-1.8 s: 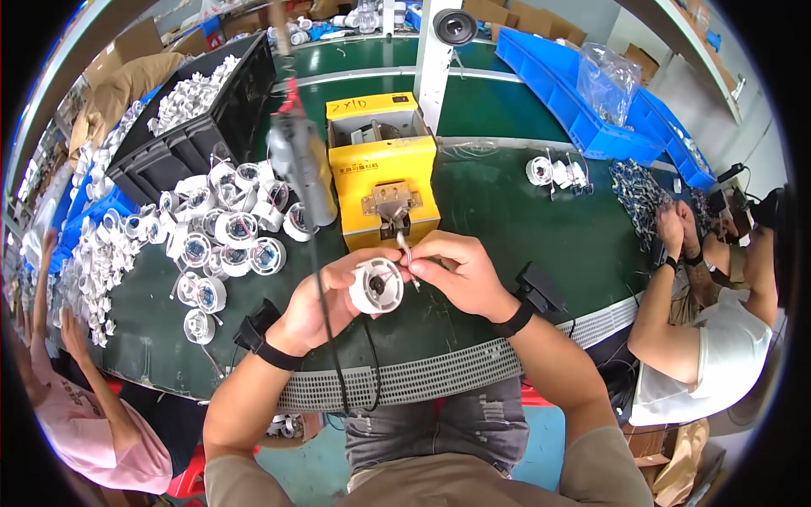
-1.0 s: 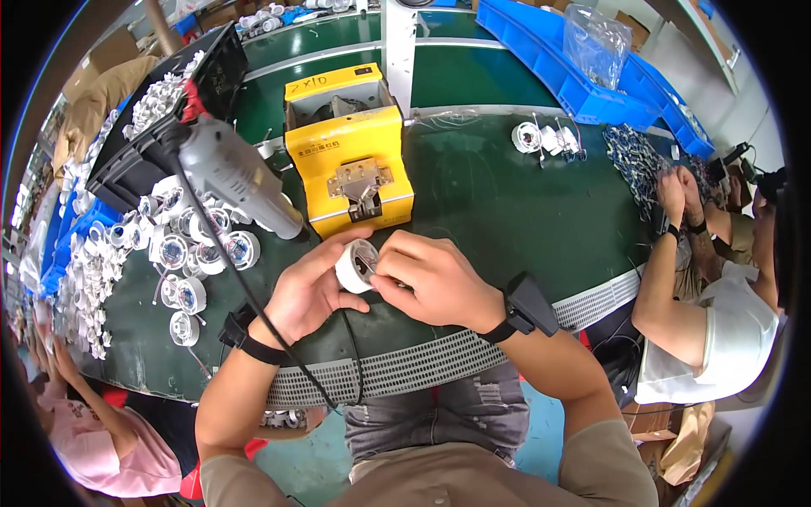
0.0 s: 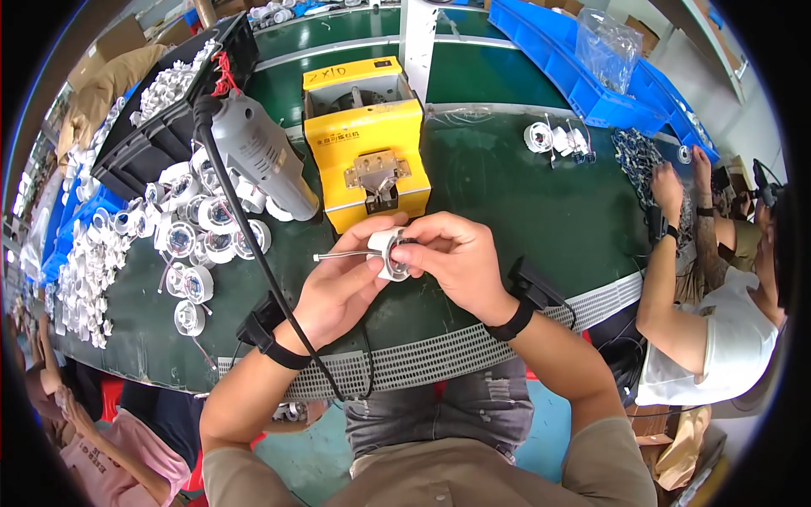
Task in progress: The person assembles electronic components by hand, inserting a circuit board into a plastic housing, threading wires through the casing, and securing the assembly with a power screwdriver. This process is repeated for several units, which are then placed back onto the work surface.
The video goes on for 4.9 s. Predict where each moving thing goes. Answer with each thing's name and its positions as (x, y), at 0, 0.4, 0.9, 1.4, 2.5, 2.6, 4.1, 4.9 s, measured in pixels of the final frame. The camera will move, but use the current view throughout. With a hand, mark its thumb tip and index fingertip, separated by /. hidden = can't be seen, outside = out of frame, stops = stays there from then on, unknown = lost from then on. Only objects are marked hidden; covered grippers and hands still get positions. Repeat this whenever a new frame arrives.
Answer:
grey electric screwdriver: (262, 155) (262, 155) (262, 155) (258, 152) (432, 117) (423, 126) (400, 163) (273, 152)
white round housing with wired circuit board: (390, 253) (388, 261) (393, 262) (384, 265) (386, 256) (384, 258) (358, 268) hidden
white round housing with wired circuit board: (578, 142) (578, 142) (578, 142) (578, 142) (578, 142) (578, 142) (578, 142) (521, 153)
white round housing with wired circuit board: (561, 141) (561, 141) (561, 141) (561, 141) (561, 141) (561, 141) (561, 141) (513, 172)
left hand: (380, 259)/(392, 218) (359, 253)/(388, 209) (398, 271)/(395, 227) (382, 262)/(391, 241) (379, 252)/(388, 234) (378, 251)/(388, 234) (350, 258)/(361, 246) (342, 310)/(321, 313)
right hand: (401, 248)/(399, 233) (395, 269)/(400, 250) (399, 258)/(396, 235) (278, 197)/(286, 137) (413, 116)/(415, 90) (411, 131)/(413, 101) (402, 211)/(364, 163) (513, 148)/(527, 133)

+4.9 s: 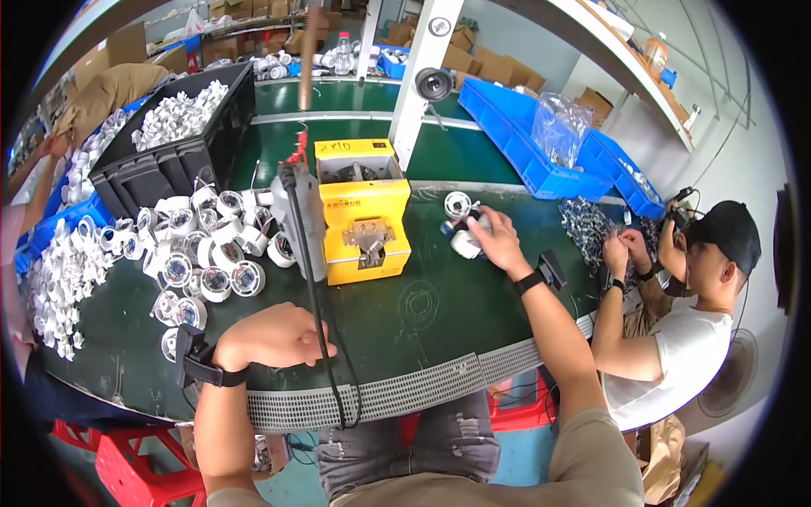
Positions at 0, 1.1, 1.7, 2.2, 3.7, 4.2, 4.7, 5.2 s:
grey electric screwdriver: (302, 222) (302, 222) (302, 222) (302, 222) (302, 222) (335, 184) (442, 154) (448, 152)
white round housing with wired circuit board: (482, 224) (387, 318) (371, 314) (380, 326) (375, 318) (357, 318) (364, 303) (365, 304)
white round housing with wired circuit board: (473, 241) (448, 283) stops
white round housing with wired circuit board: (463, 245) (416, 285) stops
left hand: (333, 348)/(312, 352) (395, 339)/(396, 288) (358, 295)/(385, 285) (368, 297)/(391, 296) (382, 322)/(381, 284) (360, 295)/(367, 275) (363, 297)/(367, 287) (363, 297)/(369, 286)
right hand: (475, 220)/(486, 208) (399, 298)/(387, 297) (410, 316)/(411, 316) (387, 324)/(395, 314) (389, 316)/(390, 295) (313, 245)/(342, 188) (398, 159)/(410, 143) (401, 161)/(409, 150)

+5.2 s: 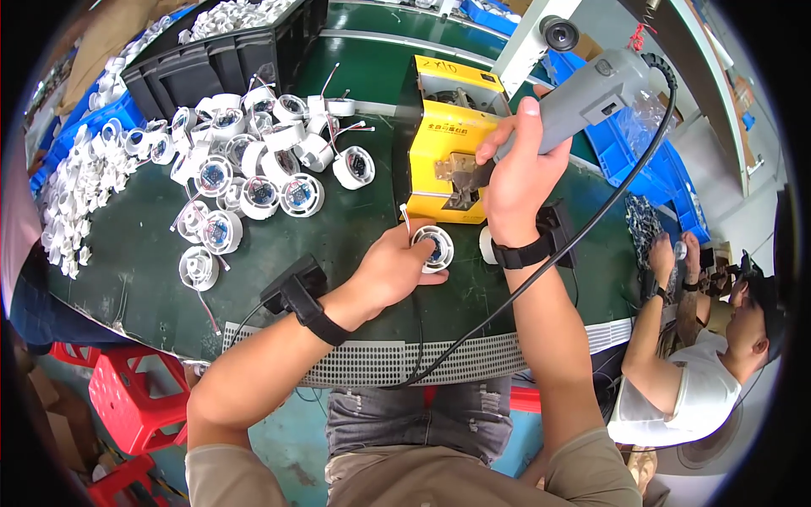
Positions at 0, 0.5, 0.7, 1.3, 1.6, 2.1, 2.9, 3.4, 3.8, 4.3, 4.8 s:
grey electric screwdriver: (570, 108) (573, 139) (561, 163) (559, 172) (559, 181) (550, 166) (407, 111) stops
white round housing with wired circuit board: (432, 248) (429, 246) (428, 245) (427, 244) (427, 243) (428, 242) (313, 154) hidden hidden hidden hidden
white round housing with wired circuit board: (531, 247) (531, 247) (531, 247) (531, 247) (531, 247) (531, 247) (519, 244) (471, 297) (457, 288) (454, 297) (453, 287)
left hand: (432, 240)/(436, 229) (430, 238)/(437, 228) (431, 234)/(439, 229) (427, 232)/(438, 228) (425, 229)/(440, 228) (428, 229)/(439, 228) (312, 166)/(296, 140) (473, 331)/(507, 275) (465, 278)/(481, 261) (458, 258)/(477, 278) (454, 256)/(476, 263)
right hand: (529, 99)/(531, 91) (531, 135)/(525, 116) (516, 165)/(511, 137) (514, 174)/(506, 144) (513, 184)/(507, 150) (497, 182)/(492, 150) (519, 263)/(536, 215) (483, 311)/(477, 291) (522, 300)/(507, 312) (484, 324)/(492, 327) (494, 299)/(491, 312)

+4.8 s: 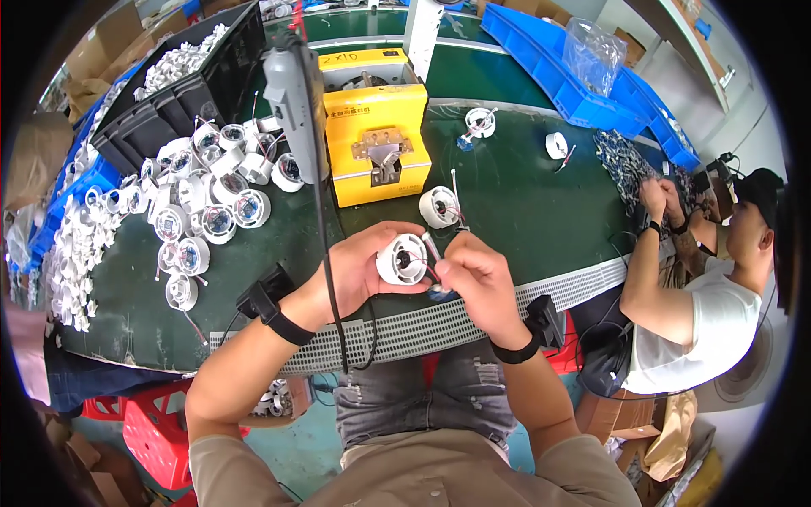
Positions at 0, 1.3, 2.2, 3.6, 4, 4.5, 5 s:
grey electric screwdriver: (299, 112) (299, 112) (299, 112) (454, 93) (459, 102) (478, 59) (457, 55)
white round housing with wired circuit board: (403, 260) (400, 249) (389, 231) (385, 227) (384, 229) (392, 229) (394, 242)
left hand: (393, 229)/(422, 232) (382, 243)/(415, 210) (388, 225)/(401, 206) (380, 220)/(392, 211) (380, 221)/(391, 210) (388, 231)/(399, 201) (389, 234)/(401, 225)
right hand: (442, 263)/(445, 276) (423, 254)/(415, 234) (374, 184)/(377, 145) (412, 109)/(413, 92) (414, 121)/(414, 97) (428, 58)/(434, 46) (402, 62)/(411, 53)

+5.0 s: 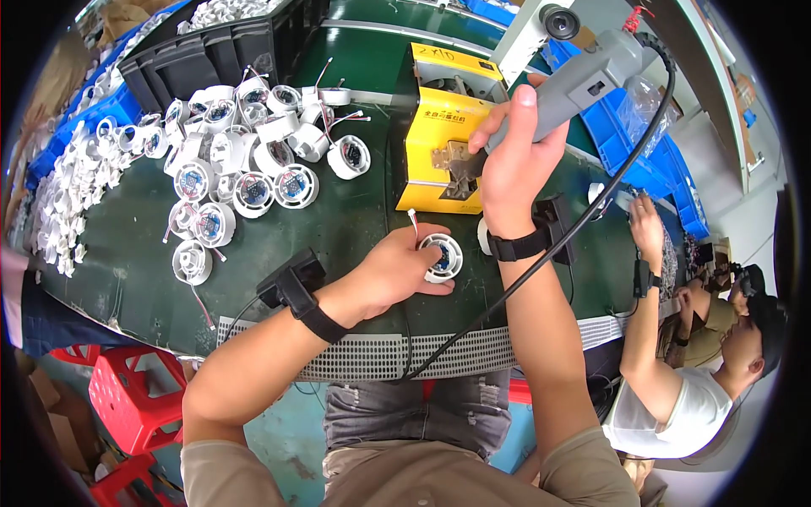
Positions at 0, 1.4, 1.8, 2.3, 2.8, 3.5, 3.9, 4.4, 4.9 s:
grey electric screwdriver: (564, 96) (551, 161) (544, 161) (386, 103) stops
white round housing with wired circuit board: (440, 257) (432, 243) (432, 243) hidden hidden hidden hidden hidden hidden
white round housing with wired circuit board: (597, 194) (597, 194) (597, 194) (564, 200) (535, 206) (537, 217) (538, 229) stops
white round housing with wired circuit board: hidden (596, 192) (596, 192) (565, 184) (551, 181) (454, 236) (444, 246) (434, 252) (446, 239)
left hand: (439, 249)/(448, 240) (432, 230)/(441, 229) (432, 235)/(441, 225) (284, 160)/(269, 99) (381, 262)/(375, 256) (450, 235)/(462, 199) (443, 241)/(447, 212) (416, 197)/(443, 229) (430, 210)/(450, 210)
right hand: (526, 88)/(524, 78) (511, 165)/(507, 137) (498, 174)/(492, 144) (578, 158)/(584, 153) (542, 179)/(550, 168) (494, 237)/(514, 192) (482, 233)/(468, 235) (443, 277)/(450, 276) (463, 242)/(472, 229)

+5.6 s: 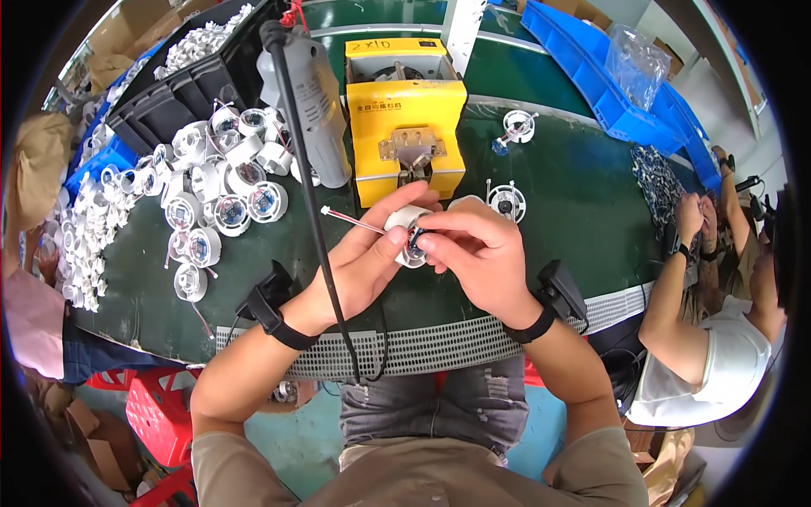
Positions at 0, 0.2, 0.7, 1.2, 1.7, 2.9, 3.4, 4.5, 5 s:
grey electric screwdriver: (312, 112) (312, 112) (312, 112) (525, 71) (499, 58) (495, 124) (481, 122) (300, 110) (300, 110)
white round housing with wired circuit board: (506, 204) (506, 204) (506, 204) (506, 204) (506, 204) (506, 204) (506, 204) (434, 305) (423, 271)
left hand: (399, 227)/(423, 186) (402, 226)/(421, 180) (412, 240)/(422, 204) (409, 228)/(419, 209) (406, 224)/(414, 211) (402, 221)/(415, 212) (401, 217)/(415, 210) (431, 280)/(453, 273) (419, 282)/(442, 244)
right hand: (427, 244)/(421, 223) (426, 244)/(424, 225) (424, 211)/(424, 183) (456, 76)/(486, 32) (455, 56)/(470, 39) (435, 137)/(448, 108) (420, 145)/(430, 118) (455, 294)/(449, 274) (467, 273)/(461, 263)

